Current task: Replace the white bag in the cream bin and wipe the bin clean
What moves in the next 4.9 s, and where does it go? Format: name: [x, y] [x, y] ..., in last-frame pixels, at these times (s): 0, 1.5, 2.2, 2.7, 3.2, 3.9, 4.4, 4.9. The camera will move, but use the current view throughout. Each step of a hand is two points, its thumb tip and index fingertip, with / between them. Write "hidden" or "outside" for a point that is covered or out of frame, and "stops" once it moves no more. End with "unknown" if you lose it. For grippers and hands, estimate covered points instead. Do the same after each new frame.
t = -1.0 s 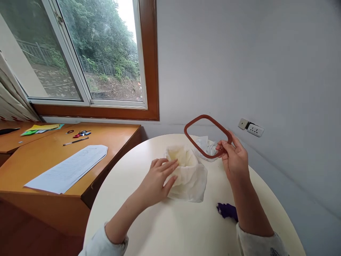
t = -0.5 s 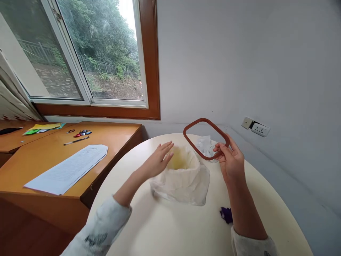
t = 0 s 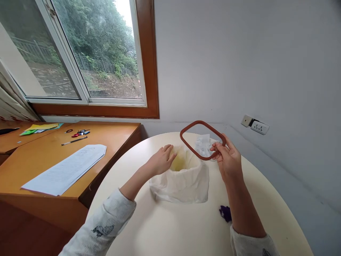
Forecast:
brown square bin rim: [203, 140] [182, 168] [183, 169] [183, 169] [183, 168] [185, 169] [206, 165] [235, 161]
large white plastic bag: [180, 178] [176, 199] [176, 199] [176, 199] [176, 199] [176, 199] [203, 196] [229, 192]
cream plastic bin: [181, 171] [181, 171] [181, 171] [181, 171] [181, 171] [181, 171] [214, 192] [239, 184]
purple cloth: [226, 213] [226, 213] [226, 213] [226, 213] [226, 213] [244, 221] [276, 227] [298, 243]
left hand: [177, 153]/[175, 149] [168, 177]/[168, 175] [169, 180]/[168, 176] [168, 177]/[170, 175] [168, 179]/[169, 177] [165, 180]/[174, 176] [218, 187]/[215, 184] [258, 181]/[252, 177]
right hand: [218, 143]/[221, 133] [200, 163]/[195, 154] [202, 164]/[195, 155] [203, 164]/[196, 155] [191, 187]/[184, 172] [244, 218]/[239, 203] [281, 230]/[274, 225] [306, 240]/[287, 227]

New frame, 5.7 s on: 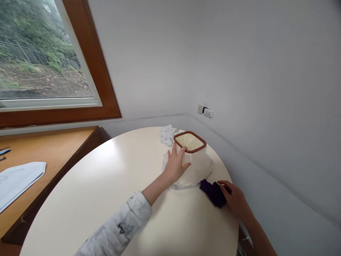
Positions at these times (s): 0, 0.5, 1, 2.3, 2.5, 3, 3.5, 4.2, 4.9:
brown square bin rim: [190, 142] [192, 140] [192, 142] [192, 142] [192, 142] [192, 142] [192, 142] [191, 141] [134, 165]
large white plastic bag: [191, 166] [192, 163] [189, 163] [189, 163] [189, 163] [189, 163] [189, 163] [185, 164] [138, 196]
cream plastic bin: [190, 156] [192, 155] [192, 156] [192, 156] [192, 156] [192, 156] [192, 156] [189, 156] [138, 178]
purple cloth: [214, 193] [213, 191] [213, 192] [205, 197] stops
left hand: [189, 163]/[187, 149] [188, 160]/[187, 143] [157, 176]/[157, 163] [122, 232]/[126, 203] unknown
right hand: [221, 185]/[217, 183] [213, 191]/[213, 177] [220, 185]/[217, 183] unknown

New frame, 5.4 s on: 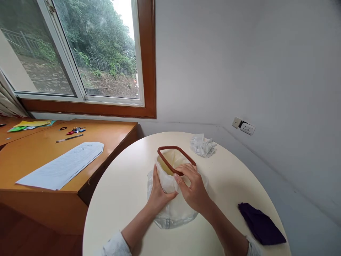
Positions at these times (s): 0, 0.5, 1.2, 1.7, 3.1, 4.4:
brown square bin rim: [177, 161] [177, 159] [231, 174] [232, 179] stops
large white plastic bag: [175, 192] [176, 192] [179, 188] [180, 188] [182, 168] [157, 179]
cream plastic bin: [175, 176] [178, 174] [180, 174] [181, 173] [189, 172] [189, 172]
left hand: [176, 190]/[154, 165] [176, 190]/[155, 165] [175, 189]/[156, 165] [175, 188]/[159, 164] [145, 148]/[142, 151] [151, 166]/[149, 169]
right hand: [177, 175]/[173, 174] [172, 178]/[167, 178] [220, 179]/[218, 179] [220, 181]/[219, 181] [218, 150]/[215, 149] [190, 208]/[181, 202]

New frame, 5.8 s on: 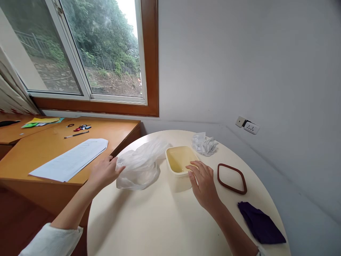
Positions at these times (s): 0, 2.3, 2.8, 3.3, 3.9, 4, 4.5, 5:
large white plastic bag: [141, 165] [131, 162] stops
cream plastic bin: [182, 167] [183, 162] [182, 164] [180, 166] [177, 163] stops
purple cloth: [261, 223] [261, 223] [249, 212] stops
left hand: [125, 166]/[120, 161] [180, 181]/[169, 154] unknown
right hand: [192, 173]/[186, 169] [198, 181]/[196, 167] [249, 215]/[251, 207] [247, 218]/[249, 209] [248, 218]/[250, 209] [248, 219]/[250, 210] [248, 218]/[250, 209] [250, 205]/[249, 198]

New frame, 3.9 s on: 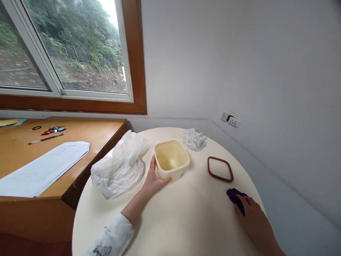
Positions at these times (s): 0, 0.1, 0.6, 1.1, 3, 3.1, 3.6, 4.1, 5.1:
purple cloth: [237, 198] [237, 199] [237, 198] [237, 200] [250, 206] stops
small knotted white bag: [194, 139] [194, 139] [194, 139] [194, 139] [200, 135] [201, 136] [211, 172] [188, 201] [182, 204]
right hand: [236, 204]/[237, 195] [237, 204]/[237, 196] [236, 203]/[237, 195] [238, 191]/[237, 186] [206, 124]/[203, 123] [208, 124]/[205, 123] [216, 151]/[214, 152] [200, 189]/[196, 190] [188, 204]/[181, 188]

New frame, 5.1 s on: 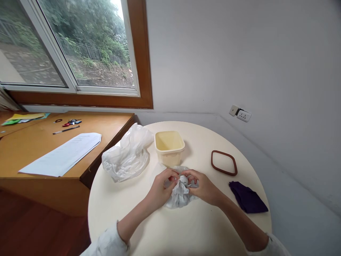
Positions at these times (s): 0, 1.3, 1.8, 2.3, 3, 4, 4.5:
left hand: [179, 179]/[180, 182] [179, 184]/[180, 181] [182, 182]/[181, 177] [180, 175]/[178, 177] [184, 179]/[184, 177] [184, 179]/[178, 178] [171, 167]/[165, 169]
right hand: [186, 190]/[181, 176] [190, 186]/[189, 182] [192, 185]/[193, 185] [180, 192]/[185, 177] [189, 179]/[192, 179] [190, 177]/[195, 179] [192, 175]/[191, 167]

